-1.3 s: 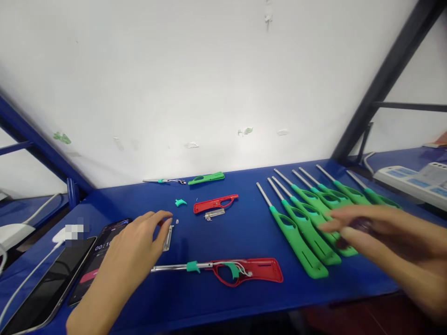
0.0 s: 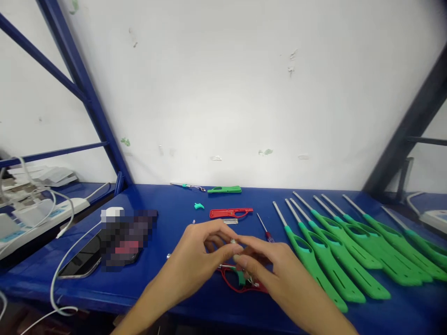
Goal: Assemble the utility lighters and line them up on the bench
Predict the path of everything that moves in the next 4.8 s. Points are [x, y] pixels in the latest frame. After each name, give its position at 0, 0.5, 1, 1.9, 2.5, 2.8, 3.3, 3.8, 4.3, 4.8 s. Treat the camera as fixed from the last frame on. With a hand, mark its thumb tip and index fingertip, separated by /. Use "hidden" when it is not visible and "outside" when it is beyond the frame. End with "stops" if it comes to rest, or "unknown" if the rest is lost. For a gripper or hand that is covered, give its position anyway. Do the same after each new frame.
clear lighter fuel tank: [236, 246] [268, 229] [260, 232] [259, 234] [262, 237] [262, 237] [257, 240] [258, 241] [258, 248] [262, 245]
tiny white plastic valve part: [193, 221] hidden hidden hidden [243, 233] [244, 233] [245, 238] [247, 240] [250, 242] [253, 245]
left hand: [238, 240]/[236, 240] [197, 222]/[195, 215] [201, 223]/[199, 218] [242, 229]/[243, 232] [243, 230]/[246, 228] [243, 231]/[245, 229] [240, 233]/[242, 244] [241, 239]/[230, 257] [234, 256]/[236, 272] [243, 242]/[252, 252]
right hand: [235, 252]/[225, 241] [266, 227]/[262, 225] [258, 235]/[255, 232] [254, 237]/[249, 232] [253, 240]/[250, 237] [253, 240]/[250, 237] [255, 240]/[242, 235] [257, 239]/[243, 237] [257, 245]/[242, 245] [260, 244]/[248, 246]

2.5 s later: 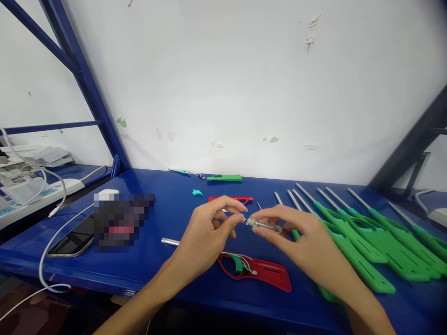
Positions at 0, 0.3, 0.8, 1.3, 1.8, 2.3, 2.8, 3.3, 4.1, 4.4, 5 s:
clear lighter fuel tank: [264, 224] [264, 225] [259, 226] [260, 228] [261, 235] [264, 232] [271, 240] [271, 250] [270, 250] [269, 249] [266, 249]
tiny white plastic valve part: [244, 220] [244, 219] [247, 223] [248, 226] [251, 228] [255, 231] hidden hidden hidden hidden hidden
left hand: [243, 217]/[247, 214] [244, 217]/[246, 216] [240, 219]/[242, 230] [241, 225]/[228, 243] [232, 242]/[234, 259] [243, 228]/[254, 239] [250, 257]/[255, 257] [244, 251]/[250, 260] [247, 249]/[249, 257] stops
right hand: [254, 228]/[250, 224] [254, 227]/[250, 224] [257, 227]/[242, 222] [258, 226]/[243, 224] [258, 233]/[241, 232] [261, 232]/[248, 233] [272, 240]/[274, 256] [264, 251]/[263, 256] [261, 251]/[263, 258] [262, 246]/[264, 259] [265, 237]/[268, 259]

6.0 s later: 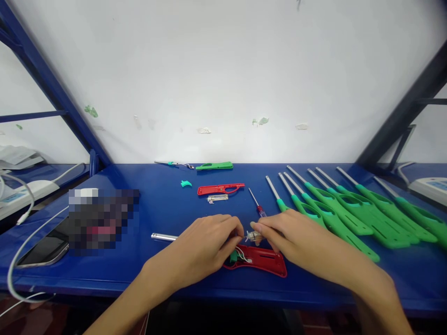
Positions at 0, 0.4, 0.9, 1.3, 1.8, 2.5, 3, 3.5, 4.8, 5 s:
right hand: [255, 225]/[260, 244] [255, 228]/[260, 246] [255, 231]/[260, 247] [254, 229]/[263, 250] [253, 227]/[257, 250] [256, 226]/[252, 242] [255, 231]/[251, 244] [256, 229]/[250, 245] [256, 232]/[255, 251] [255, 236]/[262, 255]

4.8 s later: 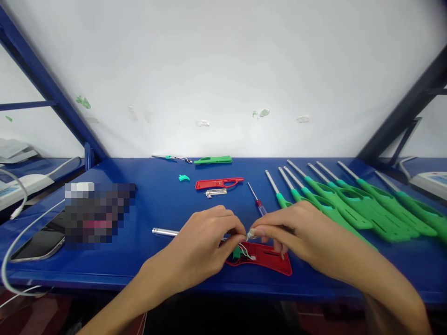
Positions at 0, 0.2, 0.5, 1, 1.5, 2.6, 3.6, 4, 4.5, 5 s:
clear lighter fuel tank: [256, 234] [257, 232] [260, 230] [265, 230] [271, 243] [261, 253] [260, 251] [257, 251] stops
left hand: [239, 235]/[245, 245] [243, 233]/[245, 239] [240, 229]/[243, 235] [241, 231]/[244, 239] [229, 242]/[240, 235] [224, 262]/[246, 252] [226, 258]/[240, 241] [224, 257]/[240, 249] [221, 257]/[242, 250] [212, 253]/[235, 250]
right hand: [255, 226]/[253, 245] [253, 230]/[260, 249] [251, 233]/[251, 245] [254, 232]/[248, 239] [259, 244]/[256, 241] [270, 254]/[248, 246] [270, 252]/[250, 246] [268, 253]/[251, 248] [267, 252]/[254, 257] [263, 256]/[252, 258]

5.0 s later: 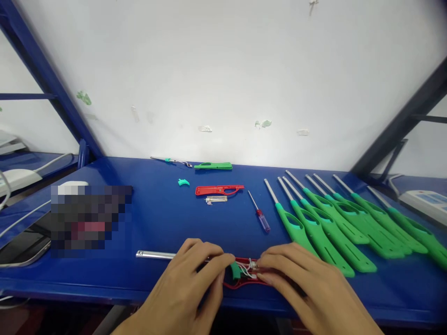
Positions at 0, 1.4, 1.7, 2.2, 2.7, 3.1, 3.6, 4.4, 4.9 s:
red lighter cover shell: [219, 191] [219, 191] [219, 191] [219, 191] [217, 183] [267, 191] [264, 256] [253, 270] [252, 268]
left hand: [215, 266]/[239, 262] [209, 264]/[214, 276] [203, 250]/[214, 254] [223, 190]/[223, 182] [231, 183]/[229, 177] [249, 172]/[241, 149] [229, 252]/[221, 243] [202, 258]/[216, 256] [202, 258]/[216, 252]
right hand: [266, 270]/[254, 271] [268, 272]/[256, 273] [270, 270]/[256, 271] [289, 255]/[282, 255] [290, 257]/[283, 255] [305, 271]/[297, 247] [298, 269]/[287, 253] [291, 292]/[270, 265] [293, 284]/[265, 259]

